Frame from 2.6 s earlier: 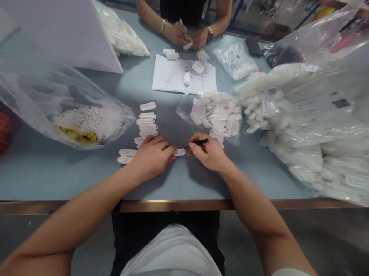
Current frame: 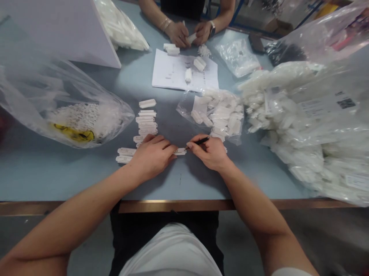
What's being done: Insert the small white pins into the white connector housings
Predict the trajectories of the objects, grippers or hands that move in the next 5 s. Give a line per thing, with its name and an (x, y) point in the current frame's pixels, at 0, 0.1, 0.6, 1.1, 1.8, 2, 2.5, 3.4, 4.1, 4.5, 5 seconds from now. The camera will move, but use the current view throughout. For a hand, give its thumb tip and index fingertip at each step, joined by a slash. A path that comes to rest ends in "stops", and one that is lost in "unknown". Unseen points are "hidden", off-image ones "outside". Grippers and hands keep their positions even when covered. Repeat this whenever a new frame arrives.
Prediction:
black tweezers: (199, 142) (198, 143) (196, 147) (195, 146) (195, 147) (195, 146) (197, 144) (196, 144) (194, 146) (196, 145) (194, 148)

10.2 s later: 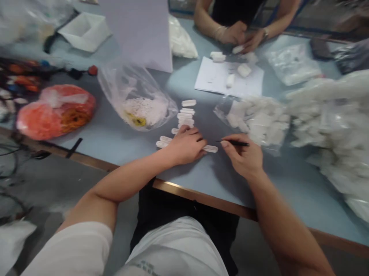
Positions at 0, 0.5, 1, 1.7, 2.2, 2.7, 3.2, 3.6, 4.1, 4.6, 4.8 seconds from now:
black tweezers: (236, 143) (226, 144) (224, 145) (225, 144) (222, 143) (224, 144) (222, 144) (225, 143) (221, 144) (229, 146) (221, 145)
right hand: (223, 141)/(223, 140) (216, 143)/(216, 146) (215, 142)/(213, 146) (215, 142)/(214, 144) (214, 142)/(213, 146) (214, 142)/(214, 144) (213, 142)/(212, 146) (214, 142)/(215, 144) (213, 143)/(212, 147) stops

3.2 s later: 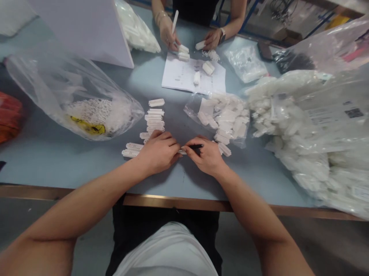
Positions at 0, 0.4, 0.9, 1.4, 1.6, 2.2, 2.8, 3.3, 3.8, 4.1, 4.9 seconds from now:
black tweezers: (194, 146) (196, 145) (193, 147) (201, 148) (193, 148) (193, 148) (210, 143) (201, 146) (195, 148) (195, 148) (208, 142)
right hand: (185, 146)/(185, 150) (186, 145)/(187, 147) (184, 147)/(184, 151) (185, 149)/(186, 151) (185, 149)/(185, 150) (183, 149)/(184, 152) (199, 142)/(196, 142) (191, 149)/(191, 148) (186, 148)/(187, 151) (185, 149)/(187, 151) (197, 143)/(200, 144)

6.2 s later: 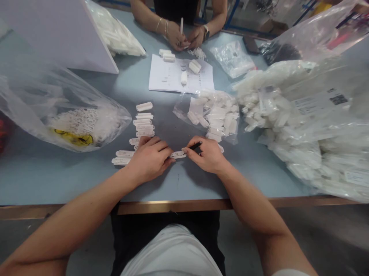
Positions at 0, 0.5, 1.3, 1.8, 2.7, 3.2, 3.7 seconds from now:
black tweezers: (193, 146) (203, 142) (203, 141) (202, 143) (199, 145) (203, 145) (215, 146)
white connector housing: (178, 155) (179, 156) (179, 156) (144, 121) (144, 117) stops
left hand: (174, 158)/(169, 155) (173, 158)/(171, 155) (173, 158)/(171, 155) (141, 130)/(136, 124) unknown
right hand: (185, 149)/(188, 150) (191, 142)/(195, 145) (192, 140)/(197, 144) (191, 142)/(195, 146) (189, 145)/(193, 148) (192, 143)/(197, 147) (212, 148)/(212, 149)

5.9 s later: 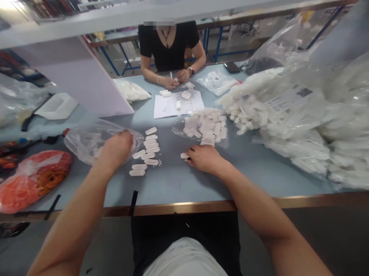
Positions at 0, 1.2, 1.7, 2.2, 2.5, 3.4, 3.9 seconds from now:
black tweezers: (190, 158) (189, 164) (194, 162) (190, 167) (192, 169) (191, 161) (189, 160)
white connector housing: (187, 156) (184, 163) (180, 166) (177, 164) (177, 164) (178, 167) (178, 167)
left hand: (133, 140)/(132, 143) (164, 150)/(168, 149) (167, 151)/(167, 150) (167, 151)/(167, 150) (166, 151)/(167, 151) (171, 157)/(173, 158) (172, 156)/(172, 157)
right hand: (188, 159)/(190, 156) (187, 164)/(190, 163) (186, 161)/(188, 158) (186, 163)/(181, 165) (186, 163)/(181, 166) (185, 156)/(183, 156) (183, 155)/(181, 155)

